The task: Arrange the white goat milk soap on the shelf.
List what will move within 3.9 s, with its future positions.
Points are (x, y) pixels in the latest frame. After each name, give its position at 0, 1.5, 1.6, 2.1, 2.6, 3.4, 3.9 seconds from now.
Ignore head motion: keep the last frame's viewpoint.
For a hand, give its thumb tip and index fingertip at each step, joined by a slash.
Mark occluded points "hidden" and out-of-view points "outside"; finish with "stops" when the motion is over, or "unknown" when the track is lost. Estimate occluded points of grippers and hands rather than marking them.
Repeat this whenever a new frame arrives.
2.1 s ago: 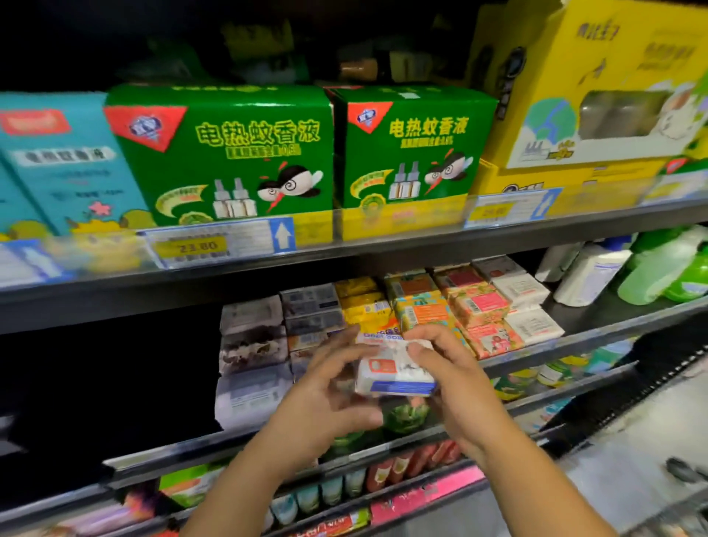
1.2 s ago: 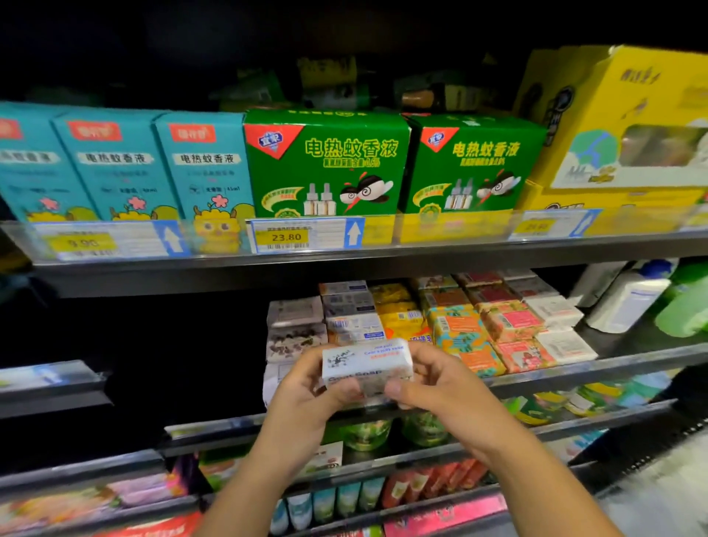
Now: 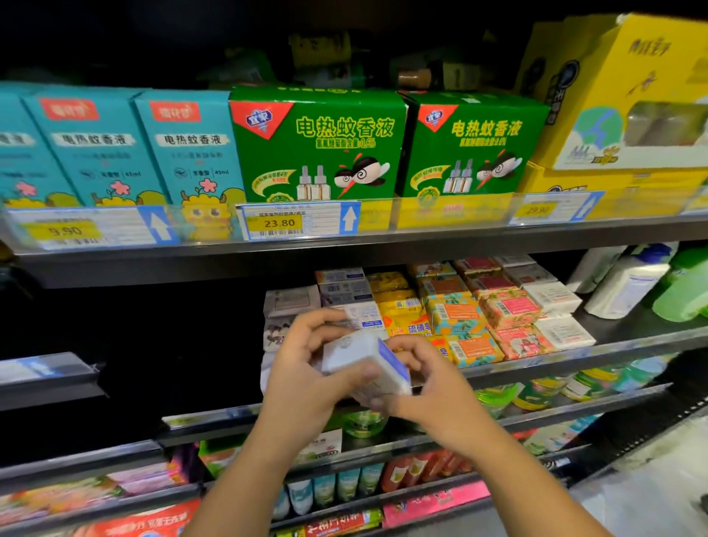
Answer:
white goat milk soap box: (366, 367) (370, 308) (367, 307) (377, 335) (565, 371) outside outside
left hand: (385, 374)/(345, 319) (336, 297)/(341, 286) (336, 296)/(339, 291) (354, 332)/(349, 304) (483, 351)/(474, 334) outside outside
right hand: (371, 404)/(382, 348) (398, 315)/(396, 287) (394, 316)/(391, 290) (371, 367)/(378, 307) (551, 399)/(560, 354) outside outside

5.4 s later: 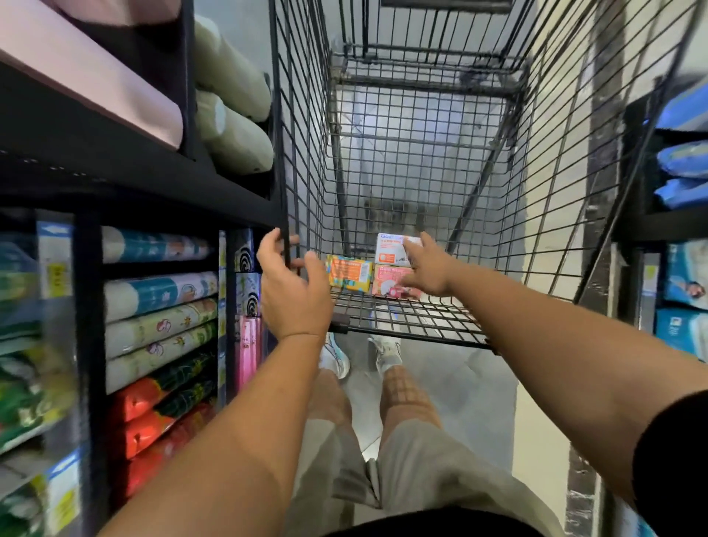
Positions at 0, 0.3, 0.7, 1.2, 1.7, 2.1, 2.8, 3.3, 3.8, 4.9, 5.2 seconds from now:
left hand: (307, 252)/(274, 229) (300, 284)/(288, 266) (281, 387)/(269, 333) outside unknown
right hand: (395, 282)/(405, 239) (413, 306)/(417, 275) (356, 338)/(370, 306) outside unknown

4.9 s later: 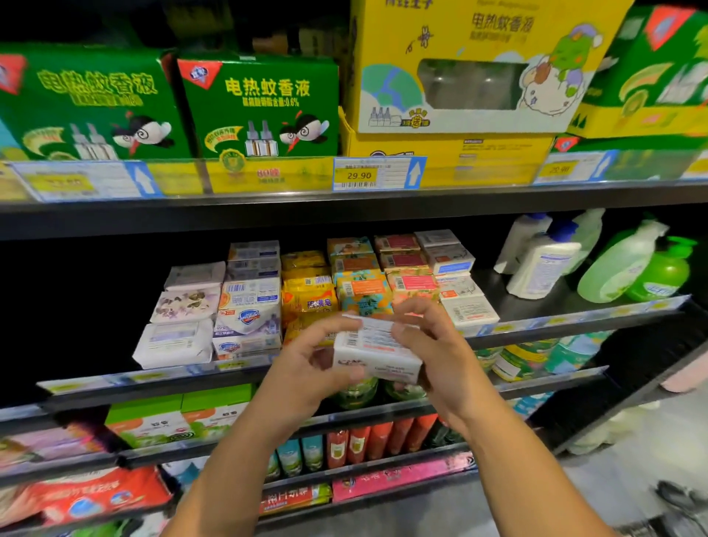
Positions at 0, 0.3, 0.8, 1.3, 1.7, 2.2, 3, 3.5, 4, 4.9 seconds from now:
white goat milk soap box: (378, 350) (372, 321) (430, 292) (407, 293) (394, 291) (375, 302) (330, 303) (155, 307) (112, 337) (103, 356)
left hand: (364, 373)/(361, 325) (362, 346)/(357, 307) (416, 314)/(407, 273) (435, 302)/(394, 254) (409, 329)/(371, 276) (366, 286)/(352, 290) (325, 317)/(313, 292) (159, 332)/(154, 289) (111, 356)/(113, 317) (202, 312)/(199, 293)
right hand: (394, 325)/(393, 318) (393, 329)/(385, 307) (473, 261)/(435, 278) (385, 334)/(385, 284) (397, 298)/(403, 251) (395, 291)/(391, 290) (344, 290)/(343, 280) (199, 293)/(186, 287) (156, 325)/(176, 297) (257, 315)/(264, 298)

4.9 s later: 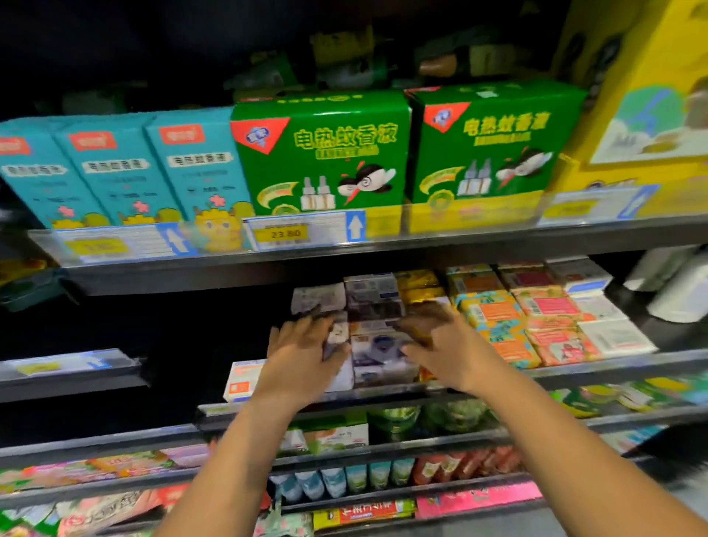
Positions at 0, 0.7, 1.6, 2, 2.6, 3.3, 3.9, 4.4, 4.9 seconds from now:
white goat milk soap box: (577, 275) (577, 275) (590, 299) (625, 310) (653, 344) (578, 349) (592, 346) (581, 342) (564, 343)
left hand: (347, 342)/(332, 318) (570, 313)/(535, 277) (573, 344)/(533, 274) (573, 344)/(536, 275) (654, 368)/(649, 321) (577, 369)/(558, 324) (616, 382)/(583, 327) (604, 392)/(571, 330) (541, 335)/(517, 305)
right hand: (400, 345)/(399, 325) (595, 345)/(597, 292) (593, 327)/(591, 287) (629, 330)/(629, 293) (654, 338)/(633, 339) (613, 366)/(563, 328) (603, 325)/(579, 325) (579, 324)/(572, 307) (575, 322)/(554, 319)

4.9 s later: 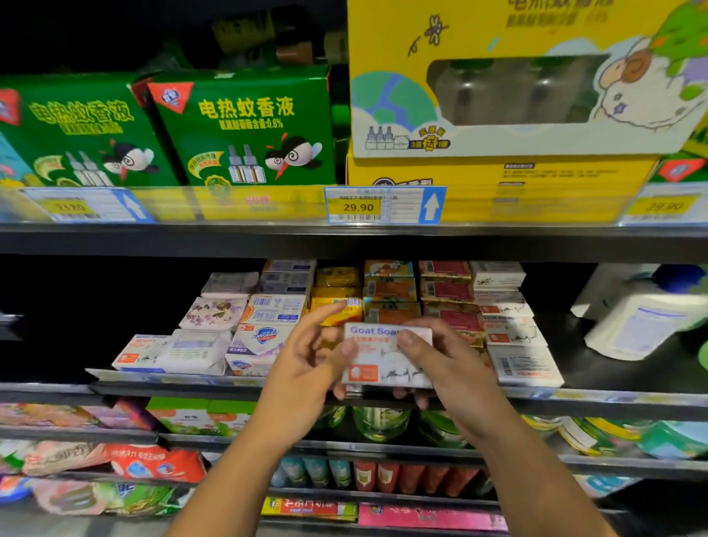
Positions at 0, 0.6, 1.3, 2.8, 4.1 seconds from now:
white goat milk soap box: (386, 354) (365, 362) (391, 372) (235, 347) (150, 324)
left hand: (357, 342)/(351, 308) (354, 366)/(343, 327) (391, 412)/(367, 343) (248, 339)/(236, 329) (163, 337)/(174, 309)
right hand: (398, 333)/(393, 329) (379, 388)/(383, 349) (392, 391)/(414, 324) (268, 319)/(262, 325) (178, 337)/(212, 297)

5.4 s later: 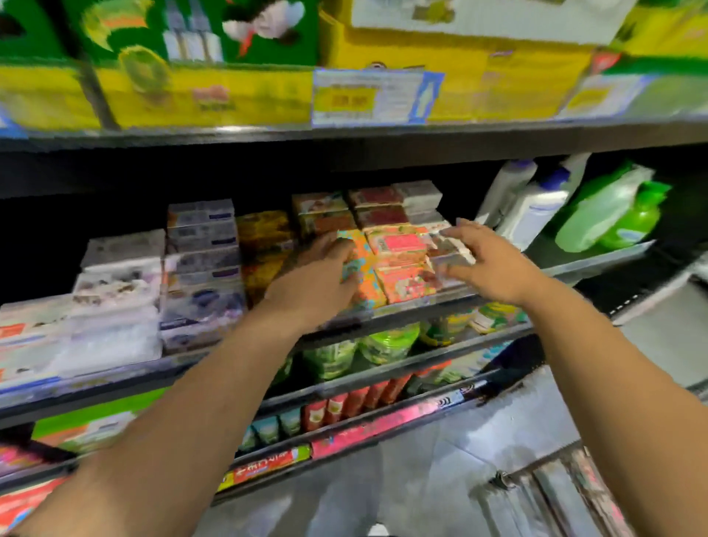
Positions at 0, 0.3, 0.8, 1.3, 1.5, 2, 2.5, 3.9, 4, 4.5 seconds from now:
white goat milk soap box: (417, 196) (417, 196) (417, 196) (417, 200) (419, 204) (450, 210) (464, 228) (139, 371) (130, 387) (20, 426)
left hand: (360, 269)/(353, 239) (404, 222)/(393, 200) (416, 223)/(390, 194) (421, 220)/(396, 191) (422, 219)/(396, 191) (416, 221)/(391, 196) (426, 263)/(434, 203) (129, 412)/(126, 331) (116, 447)/(103, 357) outside
right hand: (439, 269)/(439, 235) (460, 249)/(460, 210) (422, 230)/(426, 174) (422, 227)/(418, 186) (421, 226)/(424, 193) (446, 231)/(458, 192) (467, 236)/(467, 208) (138, 341)/(143, 314) (141, 344)/(121, 342) (47, 384)/(47, 350)

